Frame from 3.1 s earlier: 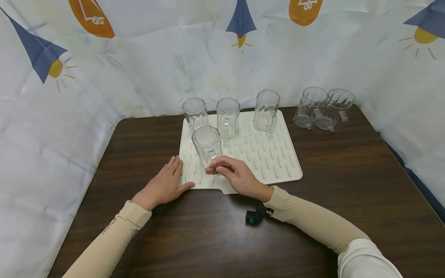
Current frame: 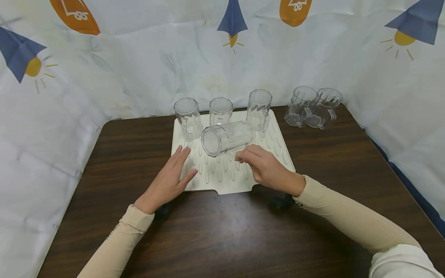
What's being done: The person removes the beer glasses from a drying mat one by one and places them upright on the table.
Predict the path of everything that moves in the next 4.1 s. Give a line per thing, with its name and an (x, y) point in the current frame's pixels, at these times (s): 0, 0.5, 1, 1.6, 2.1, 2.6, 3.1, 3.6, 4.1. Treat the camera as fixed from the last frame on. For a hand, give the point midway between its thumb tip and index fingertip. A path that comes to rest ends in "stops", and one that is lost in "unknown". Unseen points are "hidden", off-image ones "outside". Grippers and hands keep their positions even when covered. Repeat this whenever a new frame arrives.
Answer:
clear glass beer mug: (227, 138) (231, 137) (235, 140) (237, 143) (235, 146) (236, 146) (236, 145) (235, 144) (235, 141)
left hand: (186, 161) (191, 157) (203, 158) (212, 157) (215, 158) (214, 157) (213, 156) (211, 155) (212, 153)
right hand: (236, 158) (239, 161) (239, 165) (239, 168) (238, 170) (238, 170) (235, 169) (241, 162) (257, 146)

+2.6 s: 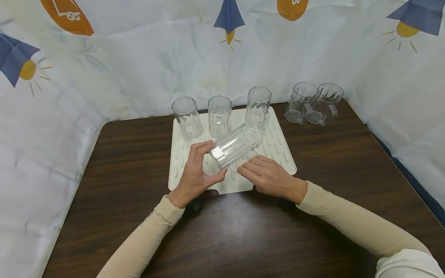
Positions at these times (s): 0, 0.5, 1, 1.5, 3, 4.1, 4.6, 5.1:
clear glass beer mug: (235, 145) (235, 144) (234, 143) (234, 140) (241, 133) (242, 133) (245, 132) (252, 128)
left hand: (213, 157) (212, 156) (210, 155) (210, 153) (217, 148) (221, 148) (219, 146) (208, 147)
right hand: (238, 169) (235, 169) (240, 162) (257, 145) (258, 145) (263, 143) (268, 141) (275, 137)

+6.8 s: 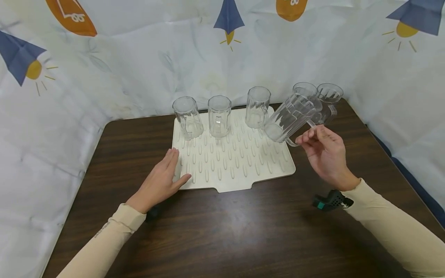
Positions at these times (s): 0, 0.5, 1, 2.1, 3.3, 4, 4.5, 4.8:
clear glass beer mug: (292, 115) (314, 109) (338, 102) (370, 98) (355, 104) (350, 105) stops
right hand: (311, 132) (330, 129) (354, 123) (382, 114) (362, 115) (356, 115) stops

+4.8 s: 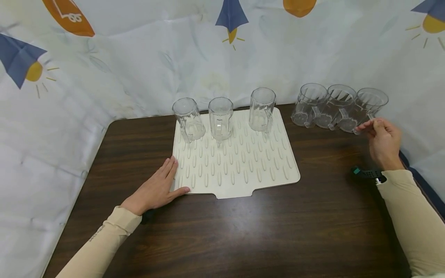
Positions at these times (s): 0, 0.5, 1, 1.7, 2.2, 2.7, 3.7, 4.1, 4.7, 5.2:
right hand: (368, 120) (365, 118) (382, 113) (369, 101) (334, 103) (304, 108) (276, 117) (272, 116) (266, 117) (262, 118)

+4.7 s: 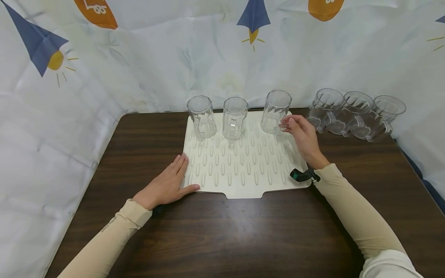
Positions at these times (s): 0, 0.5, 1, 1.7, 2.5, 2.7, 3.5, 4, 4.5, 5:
clear glass beer mug: (276, 111) (276, 111) (276, 112) (276, 112) (277, 112) (278, 113) (283, 109) (282, 110) (281, 114) (279, 122)
right hand: (281, 119) (278, 120) (276, 124) (276, 124) (280, 123) (281, 123) (286, 124) (286, 126) (286, 135) (285, 142)

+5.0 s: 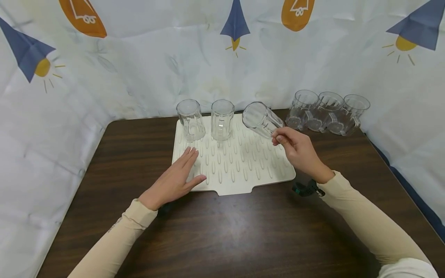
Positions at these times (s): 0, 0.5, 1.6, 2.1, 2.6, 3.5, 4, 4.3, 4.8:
clear glass beer mug: (263, 120) (262, 126) (255, 139) (256, 142) (258, 144) (258, 144) (258, 143) (256, 140) (257, 136)
left hand: (194, 166) (201, 164) (221, 154) (230, 153) (234, 153) (234, 154) (234, 154) (232, 151) (233, 147)
right hand: (269, 138) (266, 147) (258, 161) (258, 167) (257, 169) (256, 169) (274, 154) (280, 148) (274, 152)

